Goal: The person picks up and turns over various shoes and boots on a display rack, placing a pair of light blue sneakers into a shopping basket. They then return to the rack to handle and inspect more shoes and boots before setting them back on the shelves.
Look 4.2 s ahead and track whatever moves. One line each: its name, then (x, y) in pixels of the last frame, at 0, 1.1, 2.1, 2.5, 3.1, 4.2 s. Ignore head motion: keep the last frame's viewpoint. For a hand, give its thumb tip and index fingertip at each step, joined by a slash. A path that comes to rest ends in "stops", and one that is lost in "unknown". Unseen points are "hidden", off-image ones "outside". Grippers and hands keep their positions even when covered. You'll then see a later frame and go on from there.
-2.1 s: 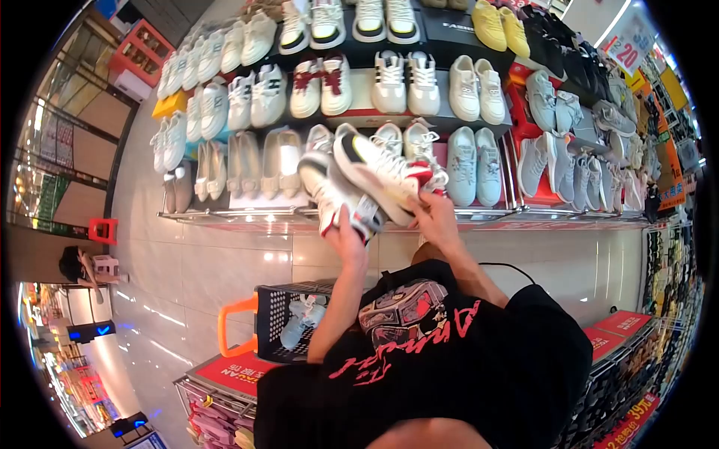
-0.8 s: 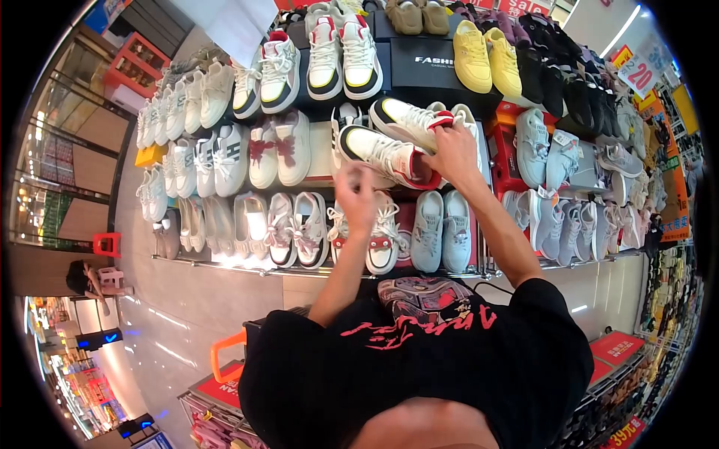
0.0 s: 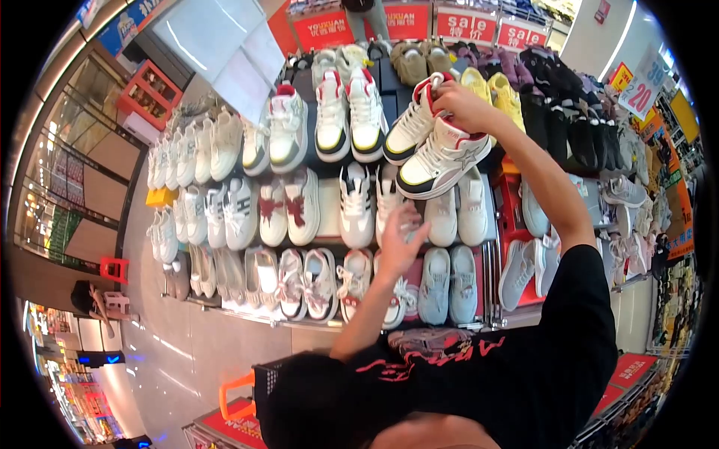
white sneaker with red collar and black toe: (444, 159) (439, 110) (440, 106) (440, 108) stops
white sneaker with red collar and black toe: (413, 121) (407, 97) (406, 103) (409, 105) stops
left hand: (428, 226)/(411, 204) (423, 138)/(405, 113) (426, 139)/(400, 104) (421, 145)/(398, 105) (422, 150)/(402, 121) (420, 156)/(404, 128)
right hand: (446, 121)/(438, 115) (439, 72)/(432, 65) (437, 139)/(458, 113) (436, 146)/(457, 115) (433, 149)/(456, 116) (434, 155)/(458, 122)

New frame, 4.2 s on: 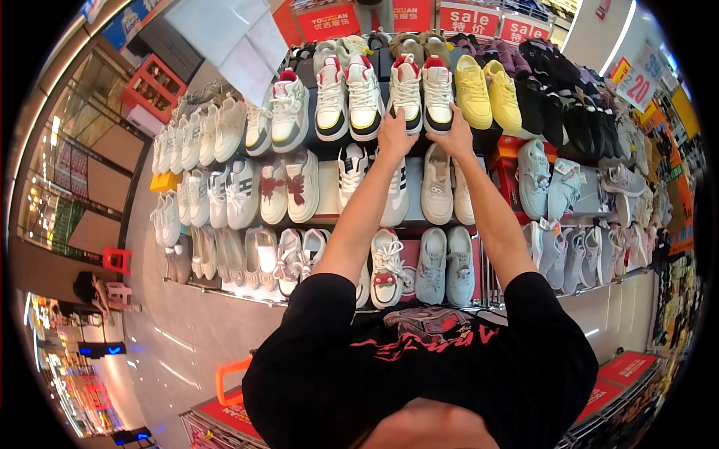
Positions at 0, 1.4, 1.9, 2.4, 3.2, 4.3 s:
left hand: (416, 136)/(400, 109) (418, 128)/(407, 108) (421, 128)/(407, 109) (499, 132)/(474, 98) (492, 128)/(474, 98) (492, 136)/(474, 100)
right hand: (429, 135)/(453, 104) (429, 137)/(451, 108) (429, 138)/(449, 108) (500, 125)/(519, 110) (501, 130)/(519, 113) (504, 135)/(520, 119)

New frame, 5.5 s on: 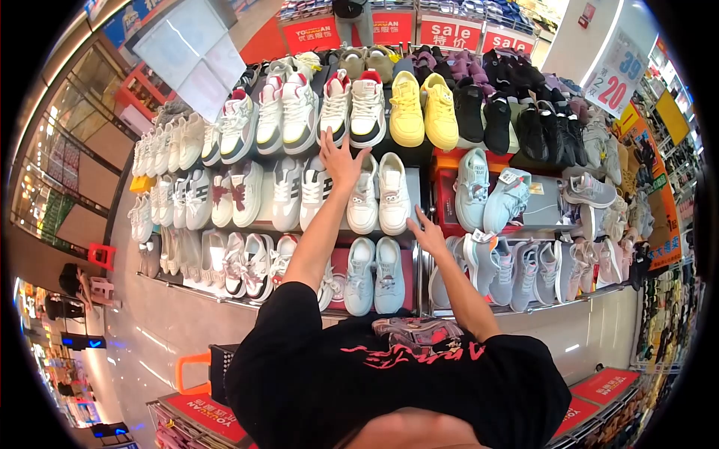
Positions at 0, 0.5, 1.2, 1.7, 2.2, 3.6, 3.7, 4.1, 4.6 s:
left hand: (369, 149)/(348, 135) (373, 152)/(346, 136) (399, 143)/(373, 125) (484, 147)/(479, 122) (485, 143)/(484, 125) (459, 136)/(442, 109) (459, 136)/(442, 109) (456, 139)/(442, 109) (487, 144)/(470, 115)
right hand: (408, 220)/(418, 207) (409, 220)/(420, 206) (464, 195)/(469, 187) (493, 154)/(512, 133) (498, 151)/(512, 125) (471, 129)/(485, 107) (471, 129)/(485, 106) (480, 130)/(489, 112) (495, 146)/(512, 132)

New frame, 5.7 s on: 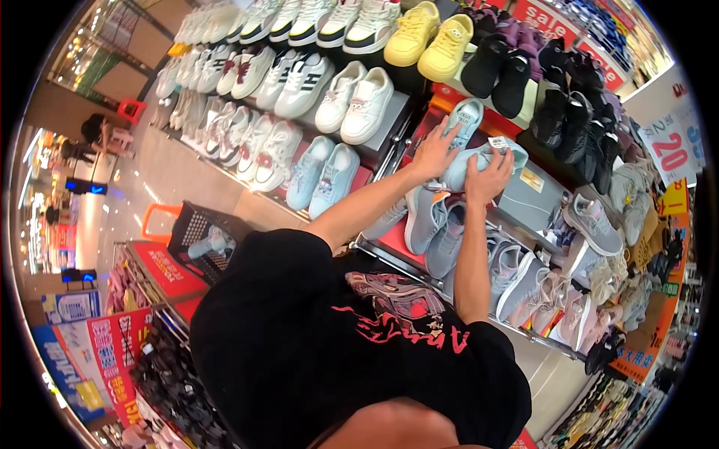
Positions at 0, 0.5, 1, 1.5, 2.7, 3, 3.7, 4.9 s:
light blue sneaker with charm: (461, 127) (451, 136) (451, 136) (451, 136) (458, 132) (453, 131) (451, 132) (446, 141)
light blue sneaker with charm: (483, 164) (481, 162) (471, 158) (471, 158) (489, 153) (481, 147) (480, 148) (476, 157)
gray mesh sneaker: (422, 219) (422, 219) (422, 219) (422, 219) (422, 219) (422, 219) (422, 219) (410, 237)
left hand: (458, 152)/(458, 125) (345, 138)/(328, 111) (339, 126)/(327, 99) (337, 126)/(323, 98) (454, 172)/(438, 126) (451, 171)/(431, 129) (450, 157)/(432, 128) (399, 228)/(385, 198)
right hand: (477, 156)/(494, 149) (471, 148)/(487, 143) (335, 148)/(370, 129) (341, 147)/(367, 131) (464, 179)/(502, 171) (455, 172)/(495, 163) (460, 168)/(494, 164) (410, 219)/(442, 209)

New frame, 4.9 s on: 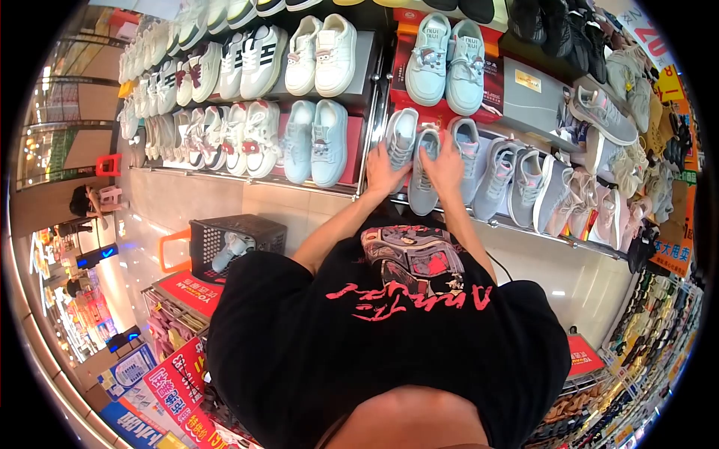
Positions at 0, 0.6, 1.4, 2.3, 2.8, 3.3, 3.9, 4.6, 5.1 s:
gray mesh sneaker: (425, 171) (428, 157) (433, 153) stops
left hand: (410, 165)/(385, 138) (412, 158)/(391, 133) (409, 169)/(386, 141) (392, 185)/(368, 146) (390, 190)/(380, 150) (392, 192)/(382, 151) (394, 189)/(382, 148) (307, 139)/(272, 128) (310, 143)/(283, 134)
right hand: (419, 151)/(448, 132) (417, 177)/(450, 151) (422, 170)/(453, 147) (431, 165)/(448, 152) (428, 172)/(445, 166) (416, 187)/(447, 174) (416, 186)/(446, 169) (332, 161)/(349, 139) (323, 162)/(346, 132)

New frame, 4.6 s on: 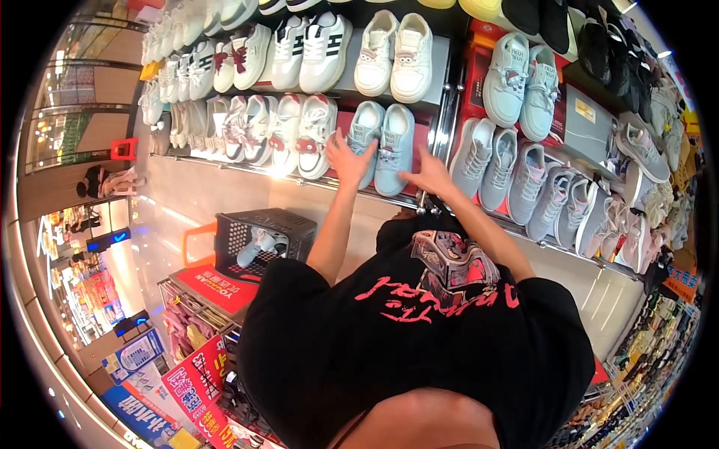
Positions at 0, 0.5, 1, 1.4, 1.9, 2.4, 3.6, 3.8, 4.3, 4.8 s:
light blue sneaker with charm: (506, 79) (506, 79) (506, 79) (508, 74) (512, 77) (518, 87) hidden hidden hidden hidden
left hand: (374, 144)/(335, 128) (375, 148)/(345, 134) (464, 124)/(432, 92) (510, 119)/(486, 81) (516, 119)/(488, 85) (493, 141)/(466, 111) (274, 293)/(275, 294) (255, 280)/(256, 280) (249, 261)/(241, 253) (245, 260)/(236, 257)
right hand: (403, 172)/(419, 149) (391, 171)/(415, 140) (541, 130)/(560, 128) (524, 128)/(555, 106) (528, 129)/(561, 110) (553, 131)/(565, 128) (265, 263)/(264, 258) (268, 254)/(265, 249) (269, 254)/(264, 250) (268, 248)/(270, 248)

